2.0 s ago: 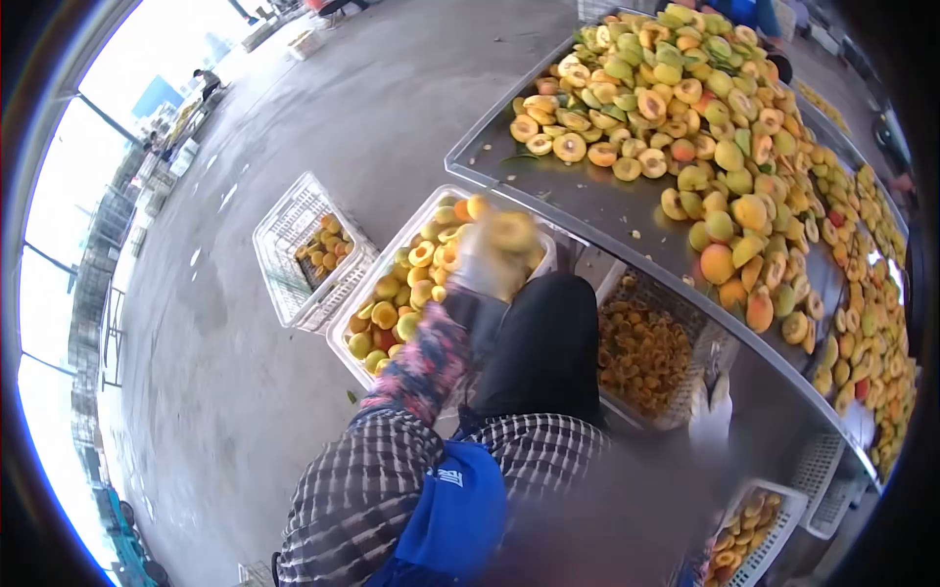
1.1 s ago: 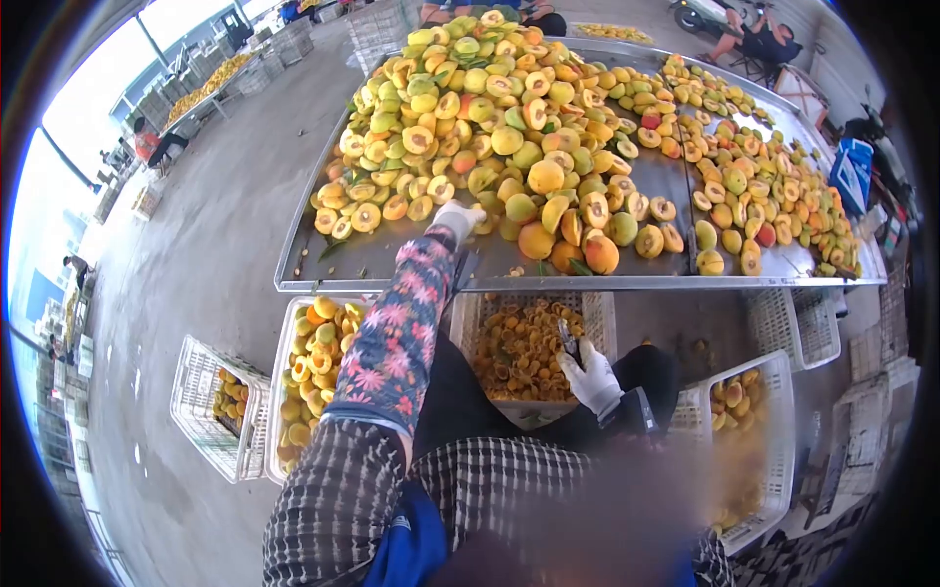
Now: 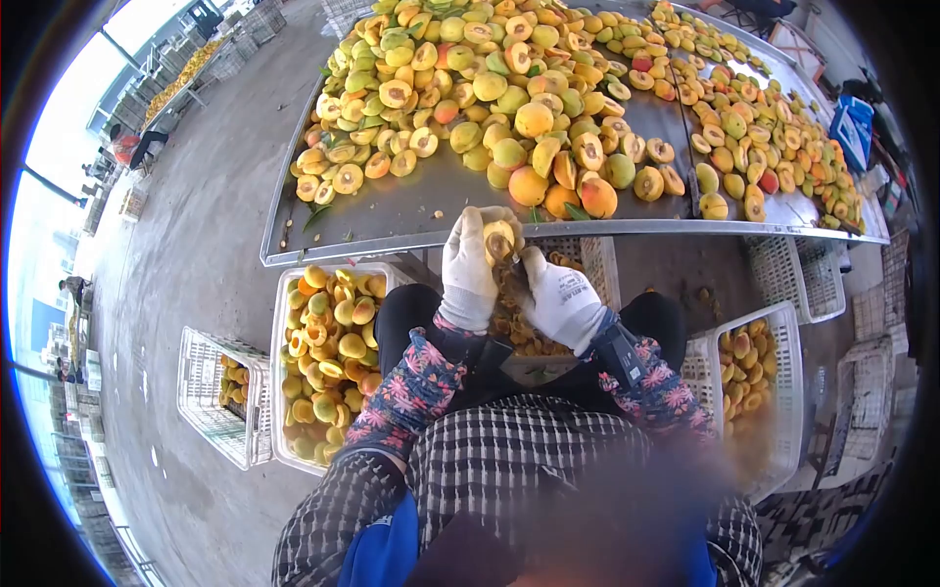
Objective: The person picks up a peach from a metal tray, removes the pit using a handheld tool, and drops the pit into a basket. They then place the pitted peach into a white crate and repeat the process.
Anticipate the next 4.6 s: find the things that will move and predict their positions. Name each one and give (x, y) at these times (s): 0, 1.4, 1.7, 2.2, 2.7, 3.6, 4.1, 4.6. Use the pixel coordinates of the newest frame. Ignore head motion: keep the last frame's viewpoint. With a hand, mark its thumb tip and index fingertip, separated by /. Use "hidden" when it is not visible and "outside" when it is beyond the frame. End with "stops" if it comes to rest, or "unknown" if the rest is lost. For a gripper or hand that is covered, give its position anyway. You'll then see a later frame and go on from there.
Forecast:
metal pitting tool: (517, 264) (570, 294) (568, 298) (567, 294) (523, 245) (514, 289) (521, 298) (557, 281)
blushed yellow peach half: hidden hidden hidden (485, 162) (505, 227) (510, 266) (521, 276) (487, 252)
left hand: (463, 212)/(498, 212) (432, 219)/(425, 221) (470, 173)/(457, 143) (466, 160)/(479, 129) (463, 192)/(504, 198) (516, 212)/(522, 259) (520, 215)/(523, 262) (457, 203)/(484, 226)
right hand: (514, 288)/(526, 264) (572, 317)/(572, 310) (571, 317)/(573, 284) (565, 312)/(568, 275) (522, 267)/(531, 236) (519, 317)/(521, 289) (521, 319)/(519, 304) (552, 299)/(541, 297)

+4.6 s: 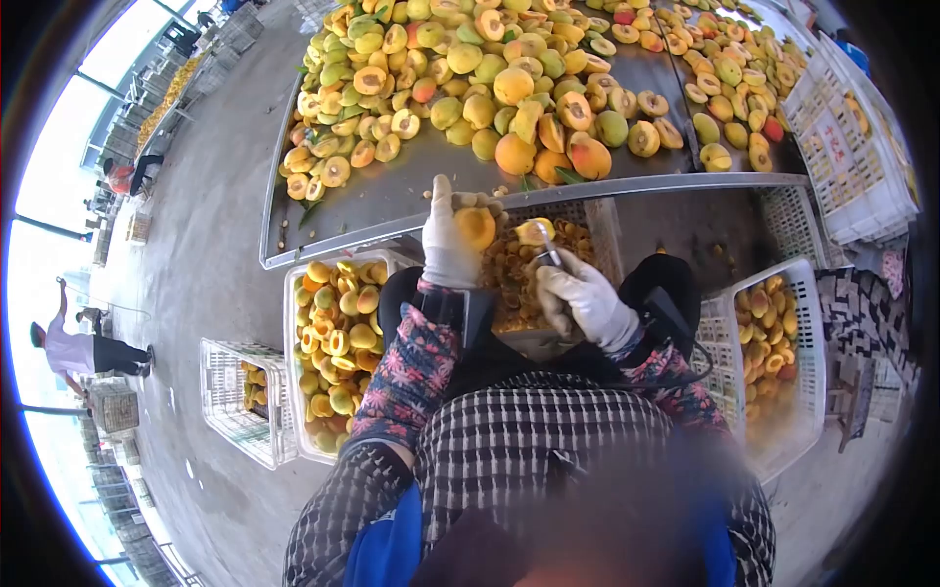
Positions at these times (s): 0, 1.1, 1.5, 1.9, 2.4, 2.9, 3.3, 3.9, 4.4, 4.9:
metal pitting tool: (548, 251) (575, 266) (572, 245) (529, 233) (533, 240) (530, 244) (526, 254) (528, 263) (522, 270) (525, 260)
large yellow peach half: hidden (472, 124) (447, 188) (500, 210) (509, 217) (511, 219) (508, 241) (510, 243) (514, 247) (516, 238)
left hand: (435, 181)/(467, 201) (470, 112)/(481, 109) (411, 178)/(436, 153) (472, 197)/(494, 172) (476, 187)/(509, 179) (479, 196)/(508, 183) (474, 198)/(515, 208) (471, 186)/(524, 213) (512, 206)/(522, 223) (482, 192)/(510, 206)
right hand: (544, 271)/(533, 269) (577, 282)/(585, 259) (573, 257)/(580, 225) (533, 251)/(539, 221) (535, 266)/(542, 237) (532, 265)/(540, 237) (537, 282)/(540, 255) (533, 287)/(535, 259) (520, 291)/(521, 276) (523, 267)/(514, 281)

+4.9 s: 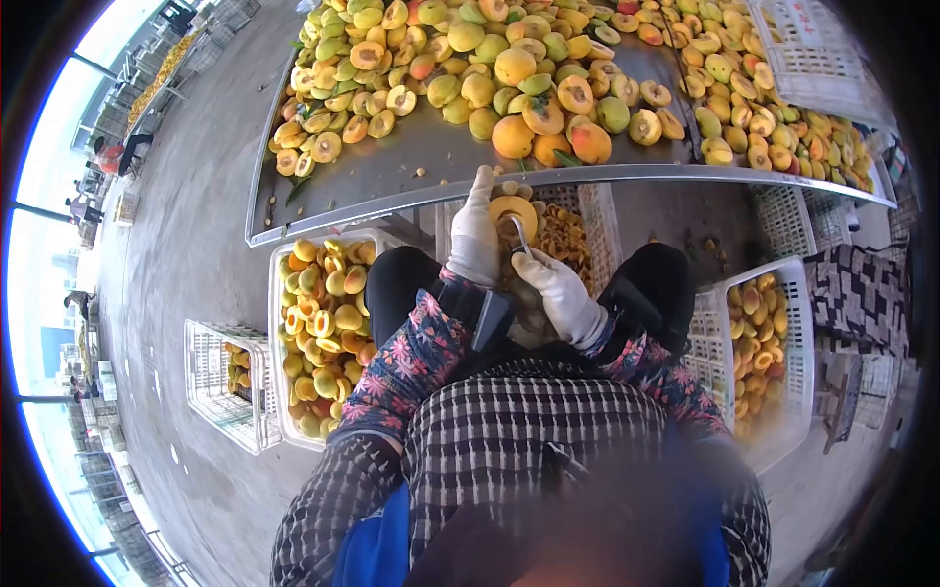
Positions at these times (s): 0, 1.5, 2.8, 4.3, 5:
metal pitting tool: (523, 241) (584, 217) (570, 214) (512, 247) (531, 247)
yellow peach half: hidden hidden (469, 136) (497, 217) (505, 206)
left hand: (480, 169)/(508, 185) (525, 118)/(511, 116) (432, 128)/(466, 114) (471, 164)/(509, 194) (477, 160)/(512, 180)
right hand: (521, 248)/(511, 263) (570, 236)/(574, 213) (563, 241)/(562, 215) (513, 269)/(516, 244) (540, 256)/(525, 270)

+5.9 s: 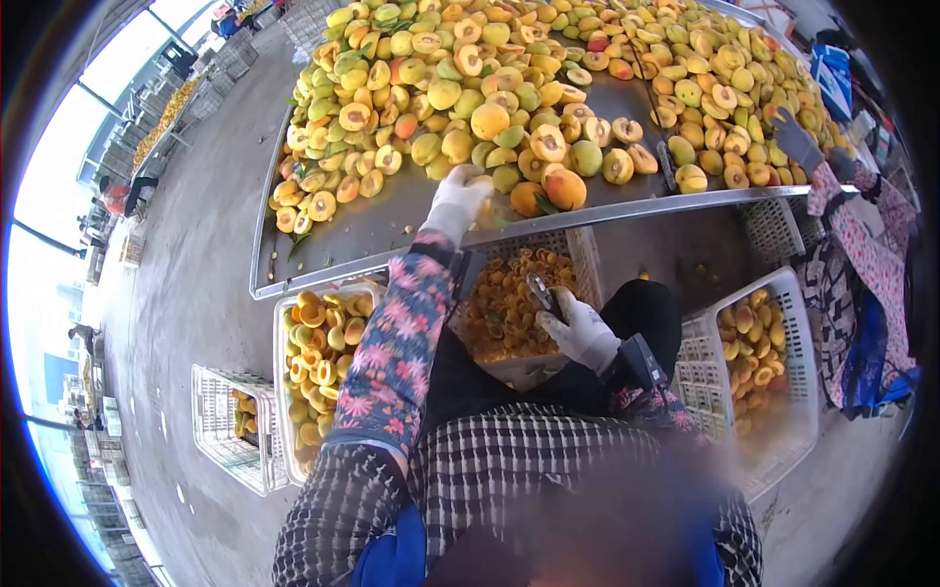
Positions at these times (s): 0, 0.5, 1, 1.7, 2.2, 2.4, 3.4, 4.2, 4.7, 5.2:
metal pitting tool: (545, 296) (499, 263) (499, 274) (518, 286) (548, 301) (536, 299) (556, 261) hidden hidden (519, 296)
round orange peach half: (478, 228) (477, 246) (488, 251) (503, 260) (398, 252) hidden hidden hidden hidden hidden
red-orange peach half: (564, 189) (564, 189) (564, 189) (564, 189) (564, 189) (564, 189) (512, 238) (512, 244) (515, 272) (520, 267)
left hand: (490, 188)/(488, 170) (435, 207)/(473, 210) (459, 215)/(488, 223) (482, 215)/(510, 226) (396, 232)/(401, 224) (380, 233)/(369, 207) (486, 204)/(513, 200) (513, 235)/(520, 217) (514, 272)/(528, 257) (492, 245)/(512, 252)
right hand: (545, 315)/(551, 299) (504, 284)/(511, 257) (502, 306)/(504, 275) (530, 286)/(517, 306) (553, 319)/(553, 313) (543, 321)/(541, 307) (555, 285)/(561, 264) (532, 293)/(530, 278) (523, 323)/(519, 297) (513, 310)/(512, 302)

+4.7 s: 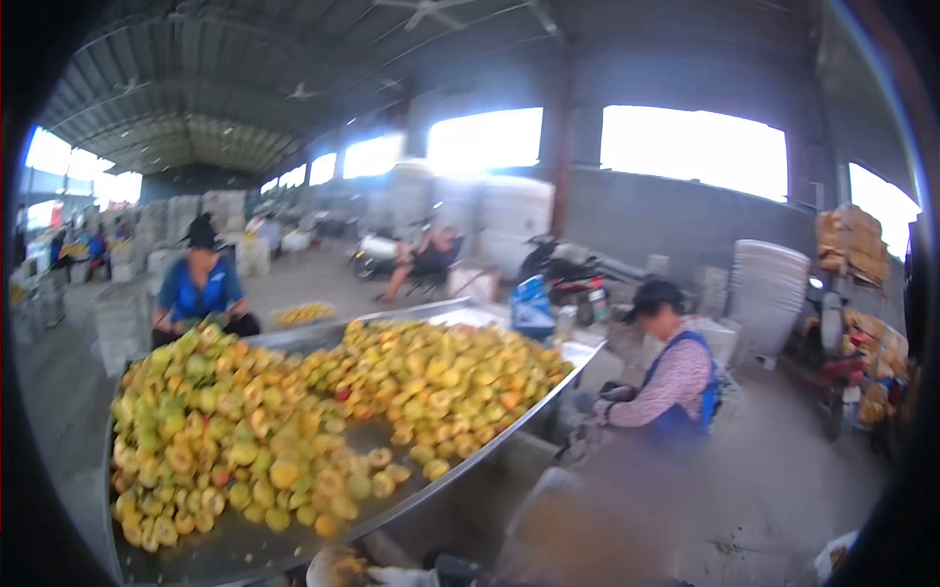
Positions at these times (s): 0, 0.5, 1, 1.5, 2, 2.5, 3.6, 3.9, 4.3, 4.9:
metal pitting tool: hidden (357, 581) (357, 572) (378, 578) (377, 586) (376, 581) (347, 577) (353, 586) (353, 577) (370, 567)
red-orange peach half: (345, 569) (348, 567) (347, 565) outside outside stops
green-yellow peach half: hidden (308, 512) (308, 512) (308, 512) (308, 512) (290, 524) (329, 565) (337, 577) (335, 568) hidden
left hand: (346, 562)/(350, 553) (324, 551)/(338, 553) (314, 541)/(336, 544) (231, 564)/(214, 551) (293, 517)/(276, 492) (290, 526)/(289, 515) (297, 551)/(327, 550) (304, 544)/(340, 564) (297, 546)/(322, 553) (283, 536)/(266, 522)
right hand: outside/(358, 583) outside/(354, 586) (367, 570)/(367, 586) (388, 585)/(376, 566) outside/(374, 578) outside/(375, 577) outside/(350, 578) outside (362, 577)/outside (377, 576)/(374, 564)

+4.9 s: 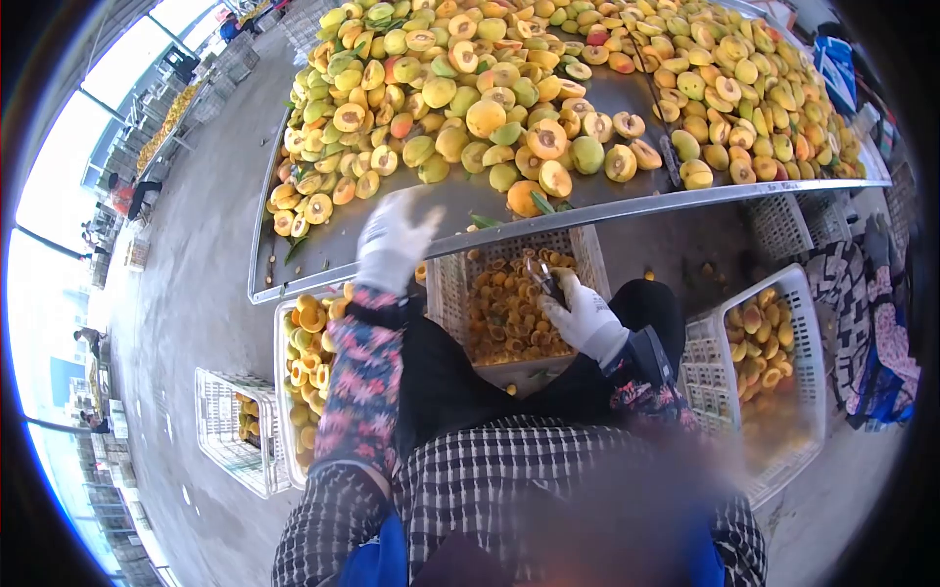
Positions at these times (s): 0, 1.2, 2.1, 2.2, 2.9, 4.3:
metal pitting tool: (546, 280) (518, 277) (534, 288) (534, 291) (530, 292) (528, 298)
deep orange peach half: (526, 198) (501, 252) (513, 261) (514, 271) (521, 265) (474, 253)
left hand: (440, 213)/(425, 190) (459, 220)/(506, 229) (492, 222)/(526, 241) (505, 226)/(528, 250) (517, 226)/(531, 243) (437, 221)/(465, 221)
right hand: (547, 299)/(555, 276) (518, 299)/(526, 277) (533, 307)/(532, 276) (537, 312)/(535, 279) (528, 309)/(527, 301) (530, 310)/(538, 286)

